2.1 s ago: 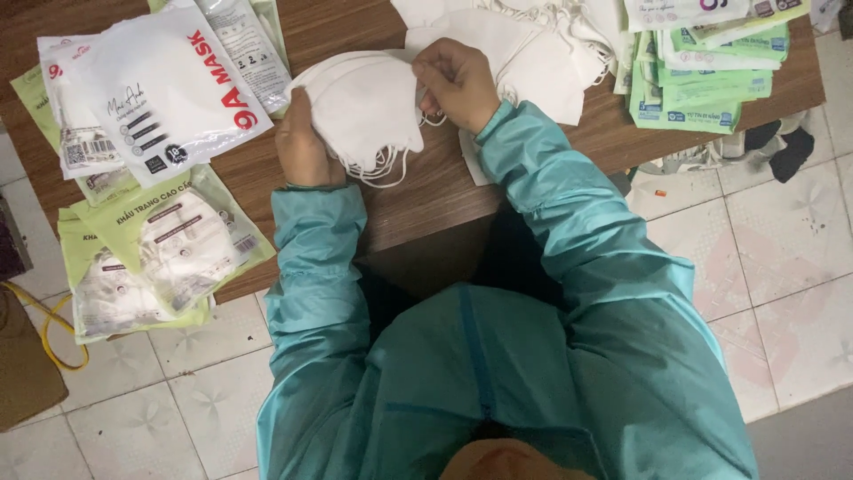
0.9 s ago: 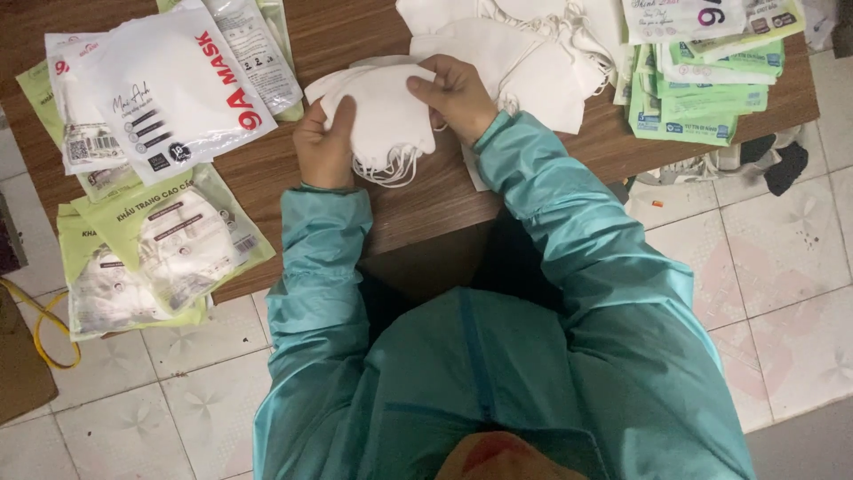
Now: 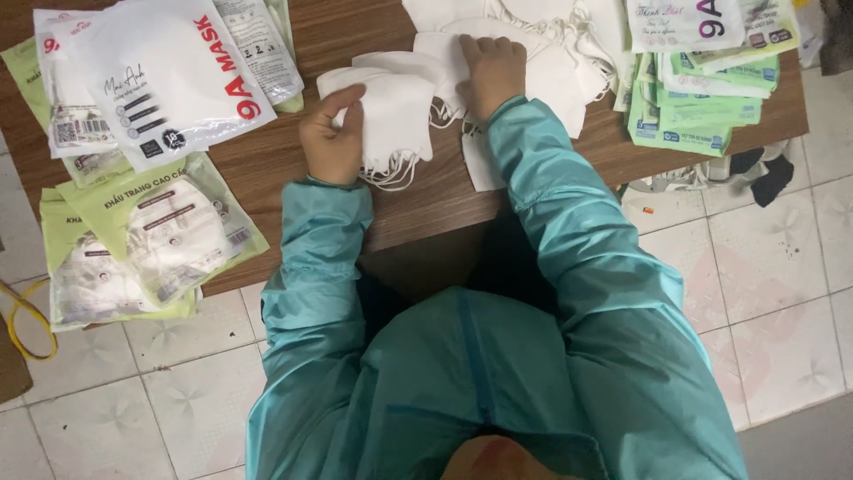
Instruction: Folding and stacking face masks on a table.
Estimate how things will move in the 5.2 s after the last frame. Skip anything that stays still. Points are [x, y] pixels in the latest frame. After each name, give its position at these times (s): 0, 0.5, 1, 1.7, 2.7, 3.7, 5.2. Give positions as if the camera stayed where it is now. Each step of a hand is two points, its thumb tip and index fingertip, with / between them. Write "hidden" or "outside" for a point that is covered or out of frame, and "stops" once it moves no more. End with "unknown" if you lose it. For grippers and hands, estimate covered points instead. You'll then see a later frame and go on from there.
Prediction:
stack of white face masks: [386, 112] [383, 113] [362, 115] [387, 117] [385, 117] [390, 124] [252, 107]
white face mask: [448, 64] [449, 64] [414, 79] hidden hidden hidden hidden
white face mask: hidden hidden hidden [456, 62] [454, 35] hidden hidden
left hand: [356, 103]/[363, 90] [351, 105]/[359, 91] [339, 84]/[346, 80] [352, 95]/[358, 91] [346, 95]/[354, 89] [367, 97]/[370, 80] [192, 106]/[183, 87]
right hand: [460, 85]/[463, 37] [478, 47]/[479, 29] [445, 54]/[448, 51] [450, 82]/[461, 38] [474, 33]/[486, 30] [401, 99]/[407, 95] [375, 130]/[376, 78]

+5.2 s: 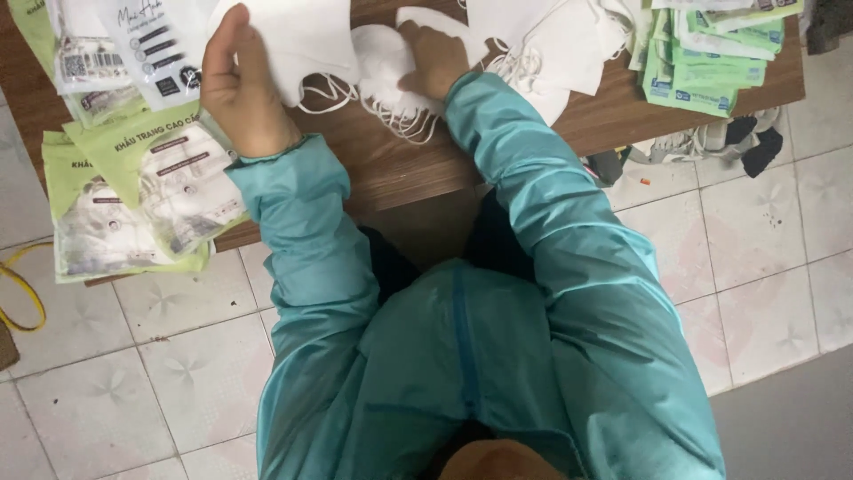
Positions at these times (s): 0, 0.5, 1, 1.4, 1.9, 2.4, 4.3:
stack of white face masks: [304, 37] [394, 50] [415, 67] [392, 57] [429, 78] [391, 51] [397, 56]
bundle of white face masks: [393, 69] [478, 30] [479, 36] hidden hidden hidden hidden
white face mask: hidden hidden hidden [473, 34] [442, 83] [462, 59] [463, 29]
left hand: [247, 30]/[236, 11] [357, 48]/[358, 28] [390, 61]/[391, 46] [376, 42]/[376, 32] [403, 47]/[412, 46] [363, 32]/[381, 44] [376, 38]/[380, 29]
right hand: [402, 84]/[404, 30] [497, 26]/[528, 0] [509, 14]/[521, 13] [485, 1]/outside [437, 47]/[443, 39] [469, 24]/[477, 24] [473, 6]/outside

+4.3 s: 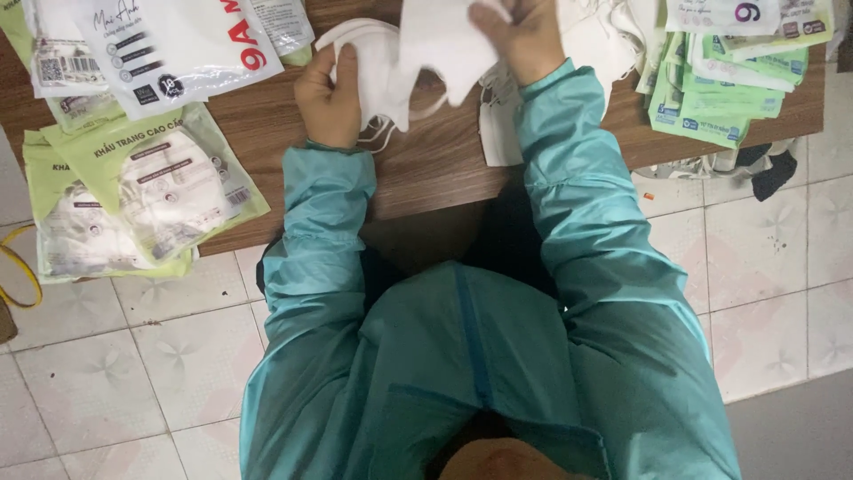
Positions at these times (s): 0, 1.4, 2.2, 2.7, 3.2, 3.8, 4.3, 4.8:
stack of white face masks: [373, 69] [401, 84] [394, 80] [395, 81] [399, 82] [401, 81] [404, 78] [391, 70]
white face mask: hidden [462, 30] [469, 29] [416, 70] hidden hidden hidden hidden
white face mask: hidden hidden hidden hidden hidden hidden [485, 27] [471, 15]
left hand: [349, 50]/[356, 40] [365, 57]/[375, 50] [362, 56]/[372, 51] [357, 54]/[371, 51] [368, 59]/[372, 46] [354, 62]/[362, 43] [367, 70]/[375, 55] [359, 59]/[361, 43]
right hand: [457, 18]/outside [495, 35]/[499, 20] outside [433, 61]/[442, 45] [471, 20]/outside [503, 12]/outside [523, 1]/[532, 7] outside

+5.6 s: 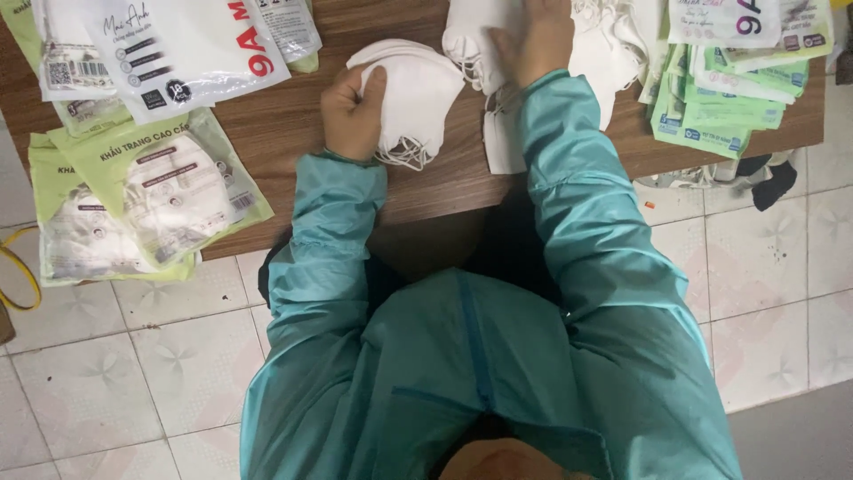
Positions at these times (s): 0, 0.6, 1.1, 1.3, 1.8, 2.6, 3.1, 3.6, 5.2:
stack of white face masks: [413, 93] [430, 109] [412, 102] [407, 110] [409, 99] [407, 95] [397, 91] [412, 111] [413, 98]
white face mask: hidden [475, 34] [466, 30] [435, 57] [407, 77] hidden hidden hidden hidden
white face mask: hidden hidden hidden hidden hidden [482, 30] [395, 78] hidden hidden
left hand: [380, 71]/[389, 64] [399, 80]/[407, 75] [371, 69]/[382, 59] [365, 64]/[384, 60] [366, 62]/[385, 60] [361, 61]/[378, 55] [381, 73]/[385, 60] [393, 72]/[409, 74] [378, 73]/[385, 64]
right hand: [491, 28]/outside [505, 19]/[514, 18] outside [469, 21]/[469, 12] [462, 32]/[460, 33] [522, 6]/[520, 9] [428, 82]/[413, 64] [418, 81]/[412, 76] unknown

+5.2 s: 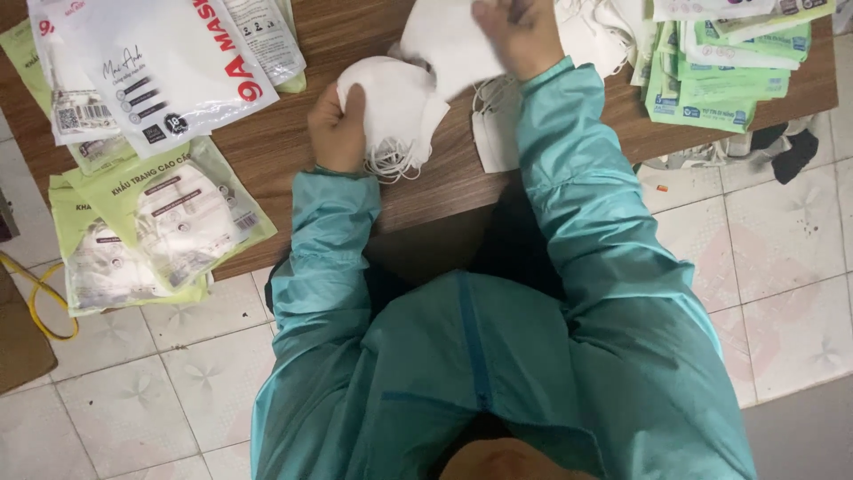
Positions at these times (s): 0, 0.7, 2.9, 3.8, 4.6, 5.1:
stack of white face masks: [395, 107] [405, 115] [406, 120] [361, 83] [359, 82] [378, 93]
bundle of white face masks: hidden hidden hidden [429, 124] [469, 29] [483, 24]
left hand: [357, 87]/[364, 77] [377, 85]/[388, 80] [368, 89]/[377, 84] [313, 70]/[328, 60] [308, 70]/[322, 55] [332, 74]/[350, 65]

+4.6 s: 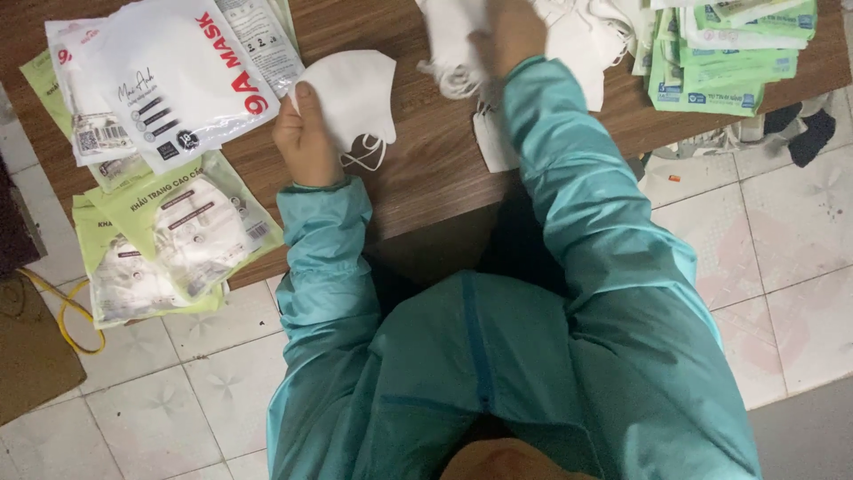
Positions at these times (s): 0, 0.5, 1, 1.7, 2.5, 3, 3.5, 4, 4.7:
stack of white face masks: [352, 96] [372, 105] [361, 102] [388, 114] [390, 113] [381, 110] [382, 107] [384, 107] [394, 109]
white face mask: hidden hidden [436, 43] [396, 111] hidden hidden hidden hidden hidden
white face mask: hidden hidden hidden hidden hidden [455, 31] [393, 105] hidden hidden
left hand: [302, 88]/[315, 72] [326, 90]/[343, 80] [325, 90]/[341, 82] [348, 92]/[363, 85] [347, 91]/[362, 83] [340, 91]/[355, 87] [338, 88]/[354, 80] [344, 90]/[353, 78] [366, 114]/[375, 86]

